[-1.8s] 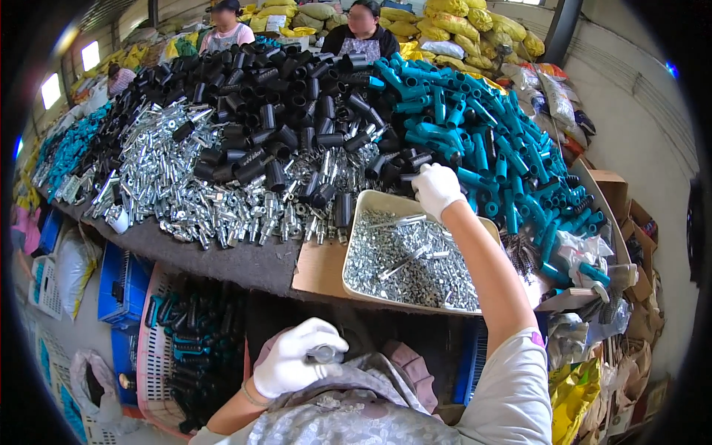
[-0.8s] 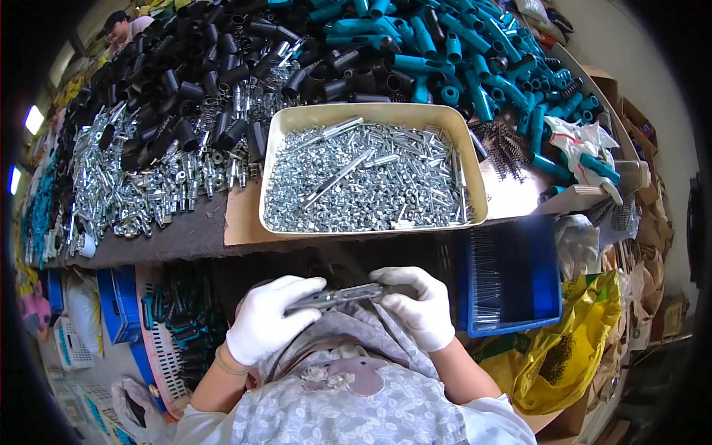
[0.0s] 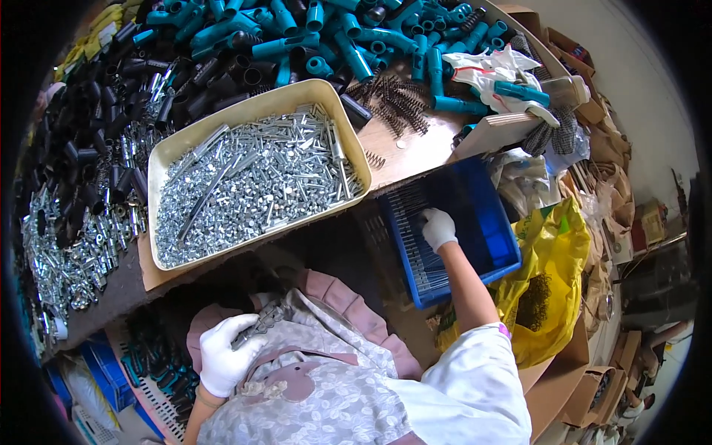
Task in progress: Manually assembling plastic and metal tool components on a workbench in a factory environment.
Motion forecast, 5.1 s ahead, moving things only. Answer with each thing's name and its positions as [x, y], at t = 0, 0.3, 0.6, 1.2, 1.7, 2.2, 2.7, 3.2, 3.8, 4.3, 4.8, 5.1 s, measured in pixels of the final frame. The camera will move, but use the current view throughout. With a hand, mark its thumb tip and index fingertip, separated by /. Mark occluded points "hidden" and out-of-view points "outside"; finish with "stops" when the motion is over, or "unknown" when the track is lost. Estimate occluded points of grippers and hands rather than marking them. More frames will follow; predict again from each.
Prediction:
metal valve tube: [256, 327] [266, 322] [273, 318] [240, 308] [195, 321] [212, 337] [234, 354] [230, 345] [239, 332] [236, 333] stops
wide steel coil spring: hidden hidden hidden [256, 271] [202, 285] [230, 310] [256, 337] [247, 326] [255, 314] stops
thin metal plunger rod: hidden hidden hidden [268, 309] [244, 324] [288, 281] [266, 329] [257, 313] hidden hidden hidden hidden
teal slotted plastic barrel: hidden hidden hidden hidden hidden hidden hidden hidden hidden hidden [360, 39] [316, 102]
left hand: [262, 340]/[252, 319] [266, 340]/[258, 321] [276, 337]/[265, 316] [252, 333]/[233, 302] [202, 336]/[191, 310] [222, 350]/[206, 327] [243, 363]/[231, 341] [242, 357]/[227, 335] [242, 345]/[228, 326] stops
right hand: [424, 220]/[419, 217] [405, 210]/[401, 207] [412, 212]/[411, 212] [284, 305]/[282, 289] [249, 332]/[244, 320] [308, 276]/[305, 271] [260, 343]/[258, 321] [263, 324]/[263, 295] [271, 334]/[262, 311] [376, 112]/[366, 106] [354, 44]/[366, 34] [298, 87]/[330, 74]

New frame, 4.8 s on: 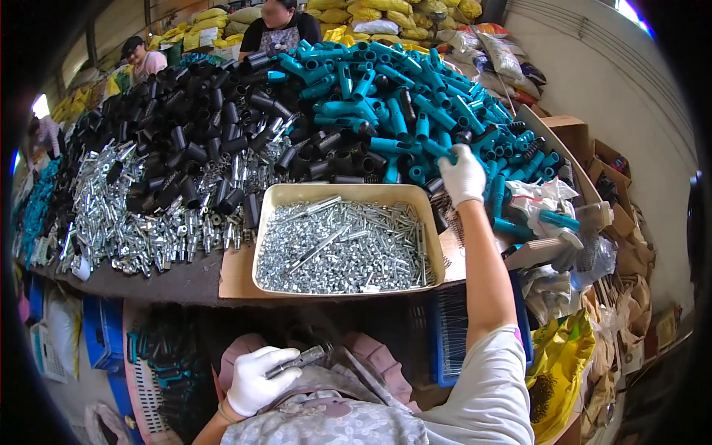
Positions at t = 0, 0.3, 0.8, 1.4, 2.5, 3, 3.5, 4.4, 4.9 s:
metal valve tube: [296, 362] [294, 360] [283, 358] [282, 382] hidden hidden hidden hidden hidden
wide steel coil spring: [325, 350] [322, 348] [312, 343] hidden hidden hidden hidden hidden hidden
teal slotted plastic barrel: [447, 156] [417, 207] [379, 287] [318, 374] [320, 361] [322, 363] [318, 359] [308, 353] [287, 361]
small metal pin: hidden hidden hidden hidden hidden hidden [367, 219] [345, 258] [323, 309]
left hand: [299, 373]/[295, 354] [296, 372]/[291, 352] [285, 371]/[279, 350] [306, 398]/[300, 364] [317, 383]/[313, 350] [321, 384]/[318, 351] [316, 380]/[313, 346] [307, 374]/[303, 343] [302, 370]/[295, 344]
right hand: [442, 160]/[452, 153] [411, 194]/[430, 188] [388, 311]/[385, 273] [323, 383]/[314, 353] [384, 236]/[389, 234] [385, 207]/[391, 205] [368, 231]/[373, 230] [354, 258]/[353, 256] [302, 356]/[298, 349]

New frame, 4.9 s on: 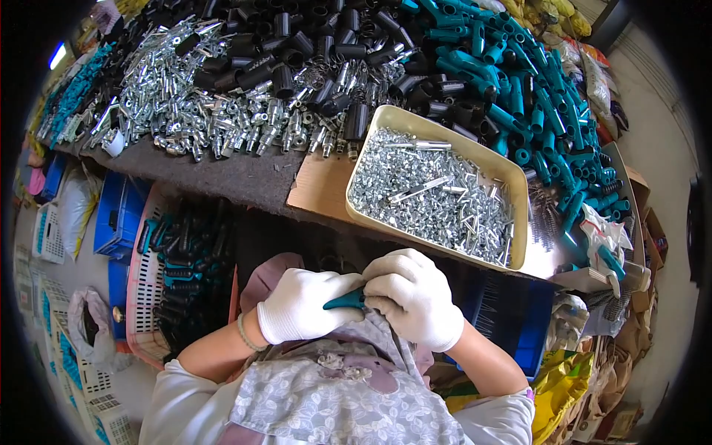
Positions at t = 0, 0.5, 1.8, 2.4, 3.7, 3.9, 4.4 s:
teal slotted plastic barrel: [349, 299] [355, 299] [369, 299] [363, 303] [364, 277] [371, 248] [362, 255]
small metal pin: [412, 254] [368, 295] hidden hidden hidden hidden hidden
left hand: [359, 313]/[363, 282] [354, 311]/[356, 286] [352, 319]/[363, 284] [352, 315]/[381, 261] [354, 301]/[353, 268] [354, 280]/[357, 244] [346, 290]/[349, 251]
right hand: [371, 299]/[374, 290] [371, 295]/[376, 286] [435, 215]/[440, 213] [369, 295]/[377, 287] [440, 232]/[444, 229] [372, 279]/[378, 274] [361, 273]/[371, 266]

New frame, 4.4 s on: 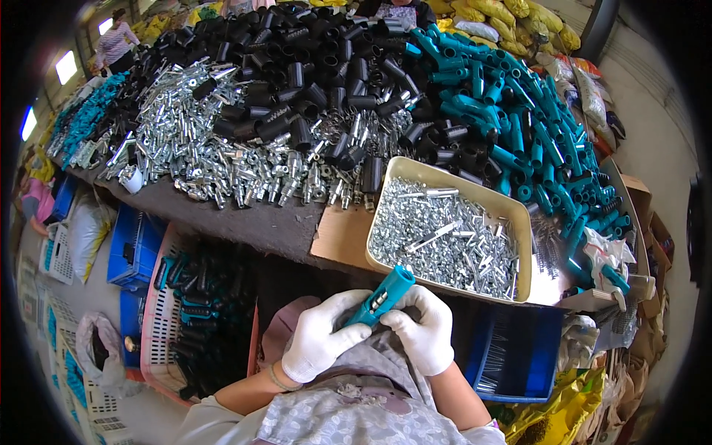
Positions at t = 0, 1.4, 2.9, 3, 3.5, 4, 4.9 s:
teal slotted plastic barrel: [380, 298] [372, 319] [395, 323] [401, 320] [408, 323] [394, 302] [387, 327]
black plastic grip sleeve: hidden [413, 286] [401, 321] [406, 318] [420, 322] [395, 302] [393, 322]
left hand: [367, 330]/[368, 295] [360, 338]/[374, 315] [407, 347]/[391, 311] [411, 341]/[398, 307] [415, 350]/[414, 301] [402, 328]/[396, 287] [391, 345]/[392, 306]
right hand: [380, 315]/[389, 308] [439, 288]/[423, 259] [537, 281]/[544, 277] [531, 291]/[537, 281] [442, 323]/[445, 314] [560, 200]/[560, 197] [447, 301]/[437, 298]

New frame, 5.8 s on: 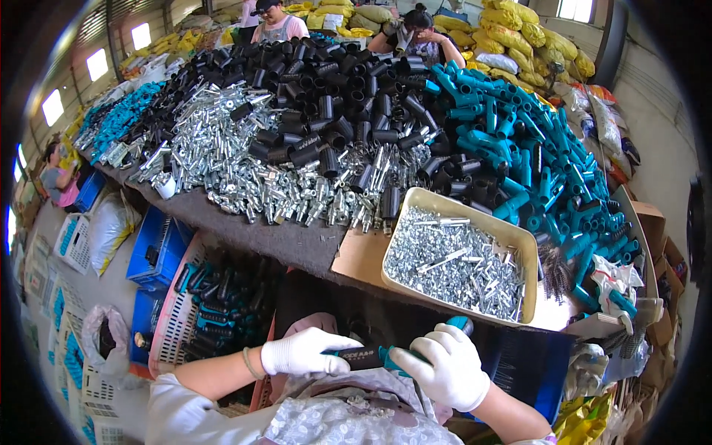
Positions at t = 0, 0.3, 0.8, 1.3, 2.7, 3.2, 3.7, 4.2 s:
metal valve tube: hidden hidden hidden hidden hidden [361, 320] [366, 339] [370, 343]
teal slotted plastic barrel: [356, 357] [348, 373] [341, 348] [315, 317] [358, 315] [377, 341] [389, 357] [392, 357]
black plastic grip sleeve: [359, 357] [354, 373] [347, 349] [315, 319] [373, 349] hidden hidden hidden
teal and black pistol handle: [432, 345] [431, 346] [423, 352] [374, 309] [393, 379] [436, 371] [462, 372] [460, 369]
metal nozzle fitting: hidden hidden hidden hidden hidden [310, 239] [339, 322] [346, 330]
left hand: [348, 370]/[365, 347] [340, 380]/[358, 364] [330, 363]/[331, 338] [327, 344]/[328, 327] [351, 286]/[362, 269] [313, 254]/[313, 240] [346, 334]/[349, 322] [344, 341]/[352, 332]
right hand: [412, 368]/[395, 353] [407, 382]/[387, 371] [482, 325]/[437, 295] [419, 345]/[407, 325] [362, 339]/[355, 335] [364, 347]/[368, 315] [372, 361]/[378, 331] [373, 359]/[375, 340]

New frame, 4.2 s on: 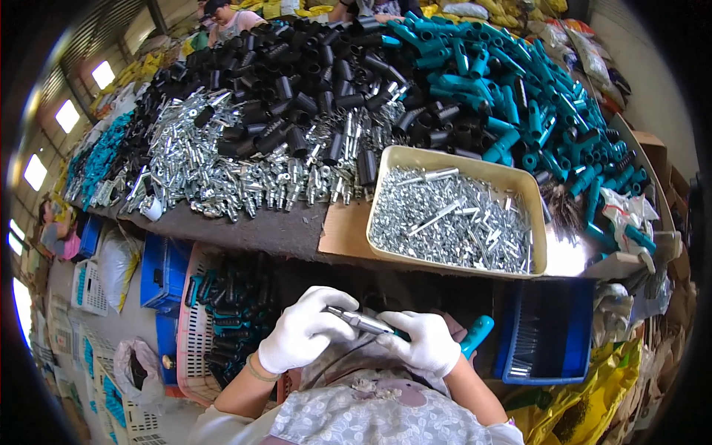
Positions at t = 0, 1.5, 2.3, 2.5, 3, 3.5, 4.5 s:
teal and black pistol handle: [474, 337] [477, 332] [377, 329] [380, 321] [379, 323] [390, 317] hidden
left hand: [342, 327]/[348, 317] [362, 326]/[368, 308] [366, 346]/[376, 312] [373, 324]/[380, 305] [382, 323]/[379, 307] [392, 320]/[388, 304] [396, 320]/[395, 308]
right hand: [379, 340]/[380, 319] [390, 340]/[393, 317] [421, 281]/[413, 280] [413, 267]/[403, 262] [403, 267]/[399, 263] [384, 261]/[387, 251] [399, 291]/[399, 285]

